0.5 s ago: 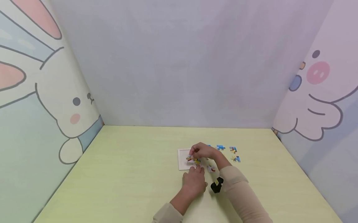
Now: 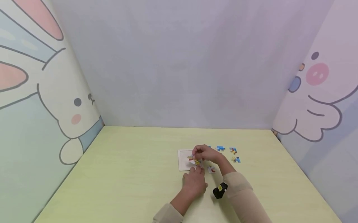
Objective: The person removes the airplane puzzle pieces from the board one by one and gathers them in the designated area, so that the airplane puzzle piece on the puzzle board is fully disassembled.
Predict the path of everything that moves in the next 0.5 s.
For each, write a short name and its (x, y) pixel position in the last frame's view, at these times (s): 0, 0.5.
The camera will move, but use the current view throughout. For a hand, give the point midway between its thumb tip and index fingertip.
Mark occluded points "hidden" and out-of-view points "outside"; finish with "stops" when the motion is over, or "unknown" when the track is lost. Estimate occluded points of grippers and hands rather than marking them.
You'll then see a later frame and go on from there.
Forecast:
red, yellow and white puzzle piece: (191, 159) (202, 162)
right hand: (194, 158) (203, 159)

